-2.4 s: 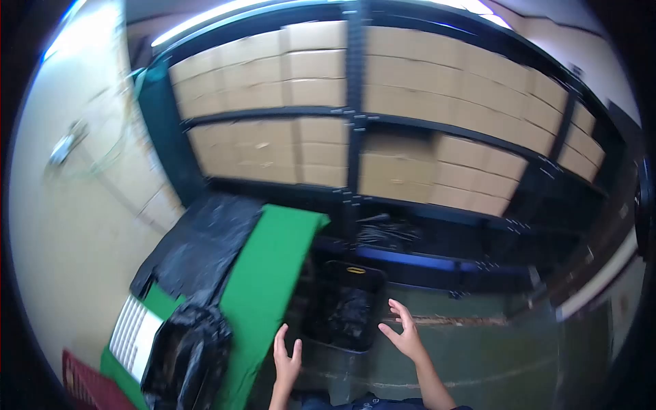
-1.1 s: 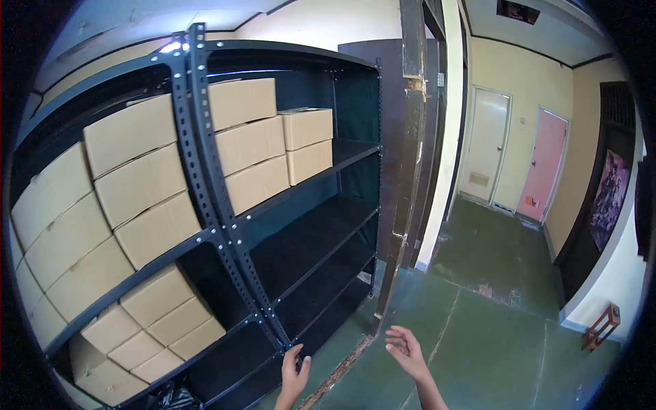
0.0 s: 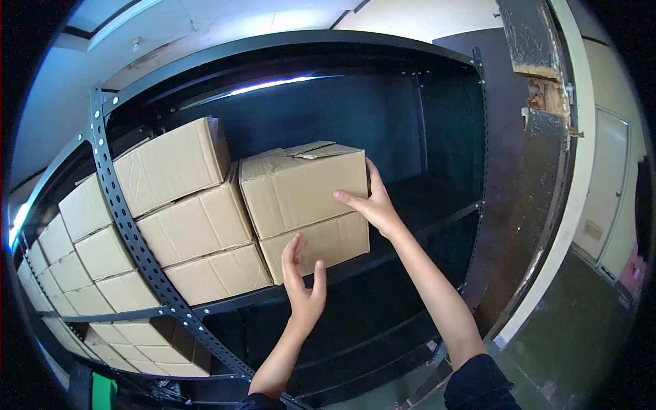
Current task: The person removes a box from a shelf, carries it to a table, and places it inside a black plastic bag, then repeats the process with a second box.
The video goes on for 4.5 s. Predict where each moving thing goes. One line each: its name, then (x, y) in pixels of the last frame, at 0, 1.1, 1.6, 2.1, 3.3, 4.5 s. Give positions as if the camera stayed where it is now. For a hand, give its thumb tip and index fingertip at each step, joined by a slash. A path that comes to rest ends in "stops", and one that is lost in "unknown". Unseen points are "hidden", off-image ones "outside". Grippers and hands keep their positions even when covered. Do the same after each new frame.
brown cardboard box with round sticker: (304, 187) (319, 188) (310, 320) (247, 392) hidden hidden
left hand: (317, 262)/(297, 236) (294, 293)/(272, 248) (222, 365)/(266, 334) outside/(222, 401) unknown
right hand: (336, 193)/(362, 160) (375, 187)/(378, 169) (400, 359)/(417, 311) (347, 366)/(315, 351) unknown

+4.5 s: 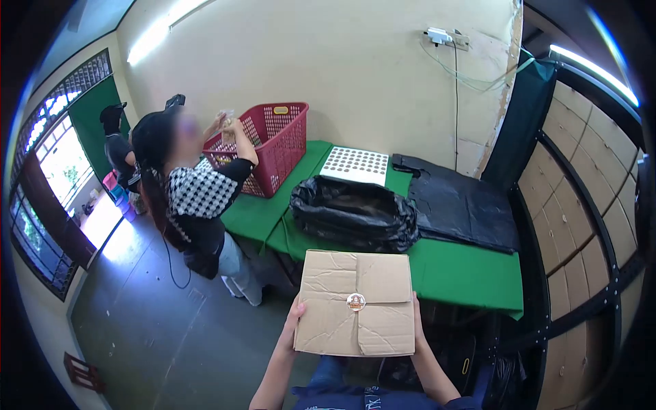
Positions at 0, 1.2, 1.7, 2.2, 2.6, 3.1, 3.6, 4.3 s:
brown cardboard box with round sticker: (356, 302) (345, 179) (351, 190) (343, 189) (341, 195) (332, 200) stops
open black plastic bag: (354, 213) (354, 213) (309, 193) (345, 202) (344, 201) (339, 199) (342, 204) (345, 220)
left hand: (303, 304)/(313, 291) (310, 183)/(313, 180) (316, 209)/(318, 203) (315, 211)/(317, 209) (318, 211)/(320, 209) (316, 204)/(317, 203) (363, 215)/(370, 206) (354, 224)/(352, 218)
right hand: (413, 293)/(395, 287) (383, 186)/(373, 191) (383, 182)/(374, 190) (372, 183)/(363, 194) (366, 194)/(360, 206) (345, 210)/(357, 210) (379, 186)/(387, 175) (379, 217)/(383, 211)

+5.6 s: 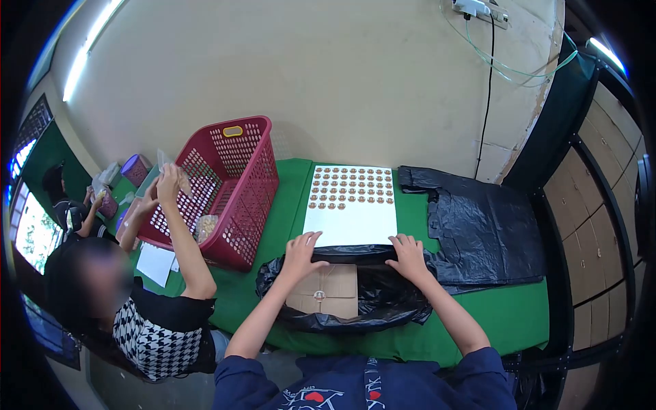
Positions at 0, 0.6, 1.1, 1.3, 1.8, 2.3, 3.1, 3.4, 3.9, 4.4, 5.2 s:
left hand: (325, 261)/(319, 234) (296, 251)/(296, 244) (363, 311)/(356, 277) (360, 311)/(356, 273) (358, 314)/(359, 280) (339, 333)/(339, 317) (287, 318)/(278, 308) (281, 301)/(273, 295) (290, 290)/(281, 281) (299, 288)/(294, 280) (325, 265)/(323, 263)
right hand: (390, 260)/(392, 239) (407, 258)/(412, 249) (381, 325)/(377, 300) (392, 328)/(393, 309) (380, 295)/(389, 268) (391, 336)/(388, 315) (407, 320)/(411, 309) (422, 293)/(429, 288) (406, 288)/(412, 280) (412, 288)/(418, 275) (417, 277)/(422, 273)

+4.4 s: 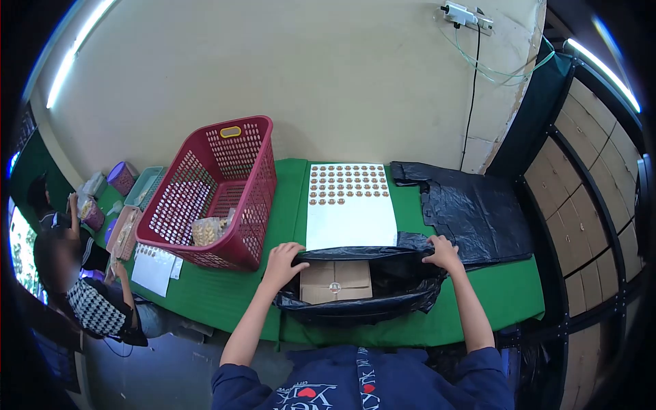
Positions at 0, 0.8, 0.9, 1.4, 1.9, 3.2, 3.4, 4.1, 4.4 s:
open black plastic bag: (361, 283) (361, 281) (361, 279) (360, 281) (362, 279) (367, 288) (380, 281) stops
left hand: (304, 262)/(299, 252) (332, 237)/(330, 235) (329, 235)/(328, 234) (396, 246)/(394, 232) (398, 239)/(397, 228) (324, 345)/(328, 333) (332, 346)/(334, 326) outside unknown
right hand: (426, 259)/(431, 245) (430, 246)/(434, 242) (436, 237)/(440, 239) (411, 256)/(414, 254) (422, 268)/(423, 262) (427, 318)/(424, 308) (438, 332)/(447, 310) unknown

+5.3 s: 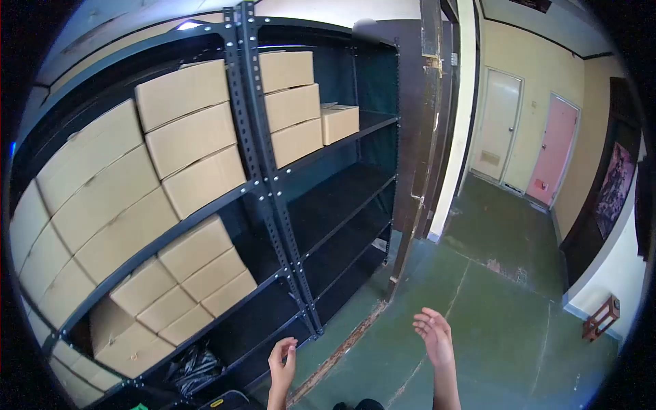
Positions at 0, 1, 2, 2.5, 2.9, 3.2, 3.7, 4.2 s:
brown cardboard box with round sticker: (339, 122) (339, 122) (339, 115) (371, 133) (378, 160) (368, 205) (406, 342) outside
left hand: (293, 347)/(293, 341) (345, 182)/(341, 177) (341, 159)/(342, 160) (349, 171)/(349, 170) (367, 198)/(358, 201) (387, 248)/(370, 259) (457, 392)/(424, 394) outside
right hand: (433, 320)/(426, 310) (392, 164)/(386, 162) (365, 107)/(364, 97) (411, 129)/(405, 117) (418, 131)/(394, 133) (379, 161)/(358, 179) (390, 273)/(364, 301) outside

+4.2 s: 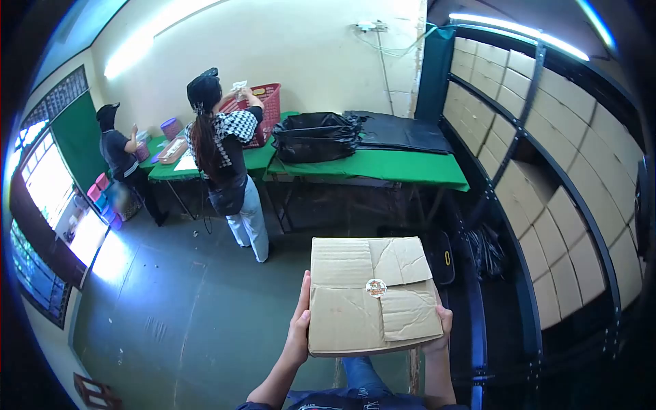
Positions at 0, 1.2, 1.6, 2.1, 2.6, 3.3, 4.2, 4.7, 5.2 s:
brown cardboard box with round sticker: hidden (298, 133) (298, 133) (298, 133) (298, 133) (316, 147) (324, 134) stops
brown cardboard box with round sticker: (373, 293) (309, 110) (313, 99) (323, 104) (328, 116) (347, 129) (351, 133) (352, 129) (350, 136)
open black plastic bag: (316, 137) (316, 137) (316, 137) (316, 137) (316, 137) (316, 137) (334, 156) (336, 145) (334, 155)
left hand: (307, 309)/(306, 275) (285, 117)/(284, 120) (293, 104)/(292, 106) (310, 106)/(305, 100) (311, 120)/(310, 116) (323, 156)/(317, 147) (363, 138)/(361, 130) (362, 135)/(361, 129) (364, 142)/(363, 137)
right hand: (441, 306)/(422, 286) (339, 113)/(338, 115) (337, 102)/(337, 105) (338, 105)/(339, 110) (339, 119)/(343, 119) (358, 126)/(363, 124) (371, 148)/(377, 149) (373, 136)/(375, 137) (371, 140)/(372, 141)

